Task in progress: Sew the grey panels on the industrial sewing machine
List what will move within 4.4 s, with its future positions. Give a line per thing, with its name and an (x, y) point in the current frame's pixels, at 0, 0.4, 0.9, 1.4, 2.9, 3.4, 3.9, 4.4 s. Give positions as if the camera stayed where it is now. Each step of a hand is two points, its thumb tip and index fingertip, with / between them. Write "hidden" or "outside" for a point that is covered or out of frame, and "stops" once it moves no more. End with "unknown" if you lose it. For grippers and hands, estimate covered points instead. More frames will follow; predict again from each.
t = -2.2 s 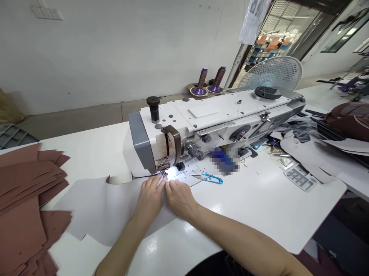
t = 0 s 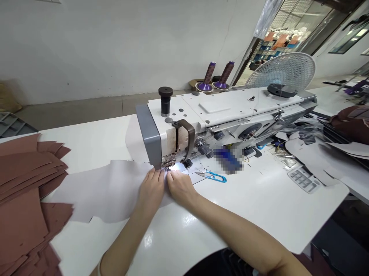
grey fabric panel: (115, 190) (117, 179) (117, 168) (119, 160) (119, 153) (114, 161) (114, 167) (114, 168)
left hand: (161, 179)/(165, 172) (159, 181)/(165, 173) (164, 184)/(167, 174) (165, 186)/(169, 178) (158, 179)/(164, 172) (158, 179)/(162, 174) (161, 176)/(165, 174) (160, 178)/(167, 175)

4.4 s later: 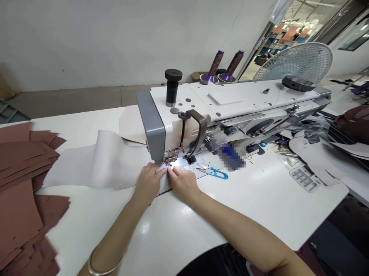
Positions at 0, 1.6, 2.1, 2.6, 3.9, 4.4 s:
grey fabric panel: (112, 161) (113, 164) (143, 200) (167, 230) (167, 233) (166, 229)
left hand: (160, 173)/(168, 170) (49, 174)/(64, 168) unknown

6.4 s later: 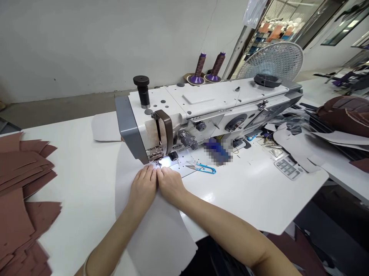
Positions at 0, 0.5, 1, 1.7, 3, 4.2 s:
grey fabric panel: (156, 219) (153, 211) (149, 199) (146, 193) (142, 182) (135, 172)
right hand: (160, 176)/(158, 176) (162, 174)/(160, 176) (164, 174)/(162, 175) (165, 176)/(164, 170) (165, 177)/(164, 178) (163, 177)/(159, 173)

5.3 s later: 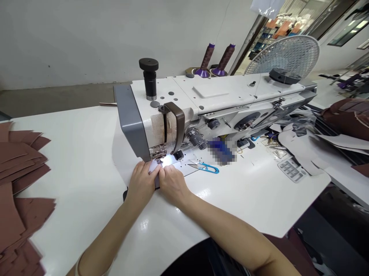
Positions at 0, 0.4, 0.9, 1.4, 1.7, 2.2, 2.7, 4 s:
grey fabric panel: (130, 159) (130, 156) (128, 156) (129, 153) (127, 151) (125, 141) (125, 138) (126, 135)
left hand: (153, 173)/(161, 166) (152, 173)/(160, 166) (155, 175)/(159, 174) (153, 175)/(158, 167) (149, 173)/(156, 165) (149, 172)/(156, 165) (148, 173)/(156, 166) (138, 154)/(142, 153)
right hand: (164, 175)/(160, 173) (164, 174)/(161, 175) (163, 174)/(162, 175) (164, 174)/(160, 171) (164, 173)/(161, 173) (164, 173)/(162, 173) (164, 173)/(161, 173) (155, 182)/(155, 183)

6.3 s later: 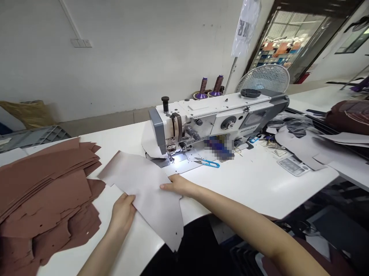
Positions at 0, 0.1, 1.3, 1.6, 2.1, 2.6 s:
grey fabric panel: (147, 190) (147, 186) (138, 179) stops
left hand: (137, 194)/(136, 192) (138, 193)/(138, 190) (166, 173)/(172, 167) (166, 169)/(170, 167) (168, 168)/(177, 162) (169, 168)/(175, 162)
right hand: (161, 186)/(164, 188) (172, 185)/(170, 185) (174, 165)/(175, 167) (178, 168)/(179, 171) stops

